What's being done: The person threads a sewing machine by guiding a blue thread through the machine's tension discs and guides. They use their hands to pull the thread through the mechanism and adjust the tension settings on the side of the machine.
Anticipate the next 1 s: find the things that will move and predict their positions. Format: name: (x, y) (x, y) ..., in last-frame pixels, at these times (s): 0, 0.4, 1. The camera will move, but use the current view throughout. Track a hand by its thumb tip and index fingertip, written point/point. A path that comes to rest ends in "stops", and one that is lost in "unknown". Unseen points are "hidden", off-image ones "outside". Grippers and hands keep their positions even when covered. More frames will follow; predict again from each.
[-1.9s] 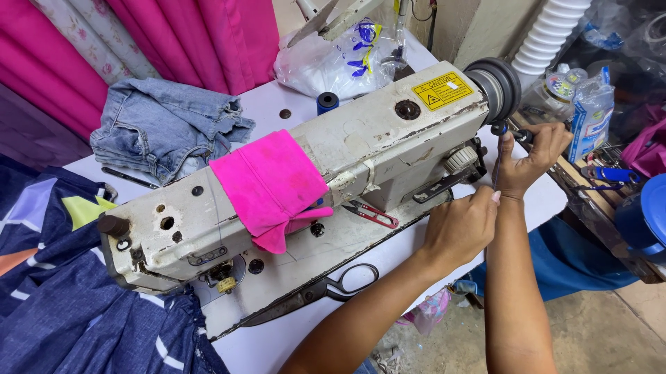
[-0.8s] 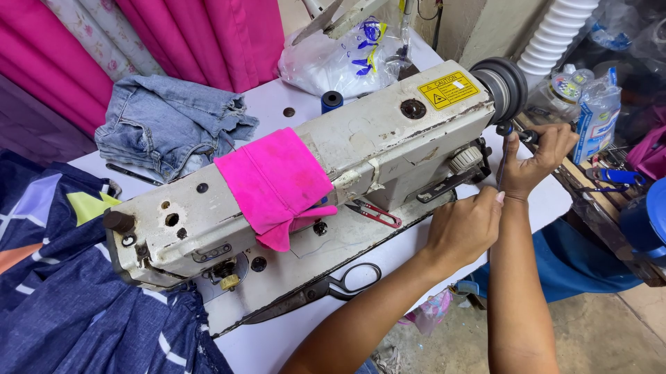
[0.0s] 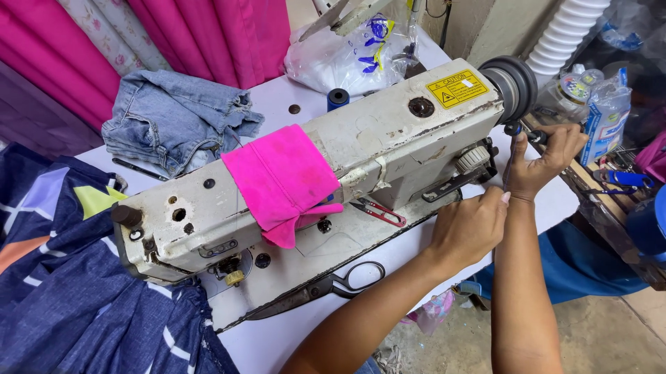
black-handled screwdriver: (535, 136) (535, 136) (540, 156)
small metal bobbin: (512, 129) (512, 129) (521, 147)
left hand: (503, 201)/(496, 206) (502, 200)/(495, 203) (474, 254)/(458, 254)
right hand: (524, 134)/(536, 137) (523, 133)/(536, 136) (532, 154)/(535, 153)

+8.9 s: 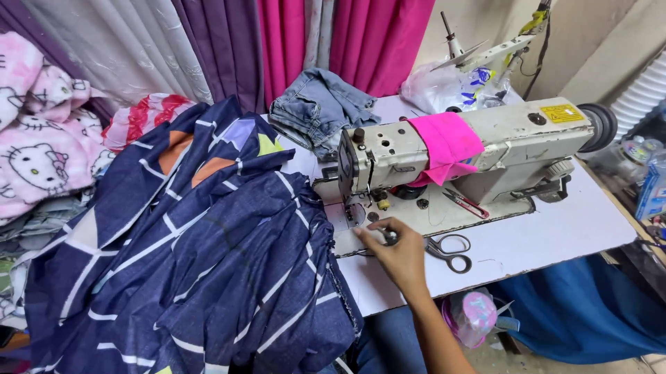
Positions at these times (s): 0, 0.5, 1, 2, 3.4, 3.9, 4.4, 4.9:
black-handled screwdriver: (387, 238) (422, 259) (605, 301) (623, 251) (606, 165) stops
small metal bobbin: hidden hidden (475, 314) (593, 239) (592, 156) stops
right hand: (355, 232)/(368, 228) (405, 269)/(408, 252) (601, 299)/(591, 292) (609, 246)/(621, 246) (601, 159)/(600, 161) stops

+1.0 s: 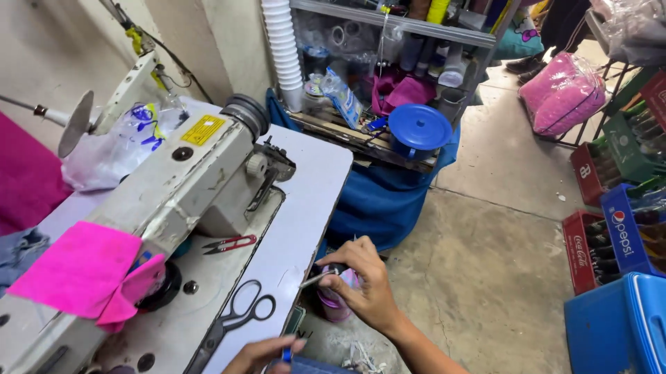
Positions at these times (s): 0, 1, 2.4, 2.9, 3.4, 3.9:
black-handled screwdriver: (329, 271) (323, 202) (280, 131) stops
small metal bobbin: (286, 355) (305, 208) (266, 131) stops
left hand: outside/(294, 338) (311, 206)/(308, 202) (306, 206)/(307, 207) (306, 207)/(305, 211) (299, 205)/(298, 211) (299, 205)/(300, 210)
right hand: (322, 279)/(320, 268) (314, 207)/(321, 198) (272, 130)/(275, 130) stops

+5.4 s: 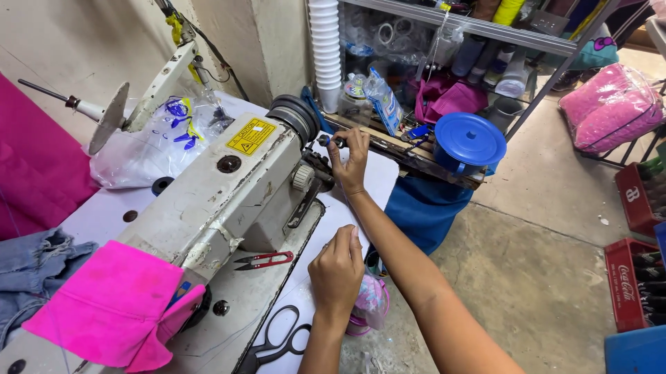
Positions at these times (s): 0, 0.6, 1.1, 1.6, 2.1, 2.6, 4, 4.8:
left hand: (353, 232)/(354, 234) (353, 234)/(355, 237) (353, 234)/(354, 238) (355, 235)/(355, 239) (358, 234)/(356, 237) (367, 243)/(364, 251) (360, 245)/(357, 257) (352, 242)/(351, 253)

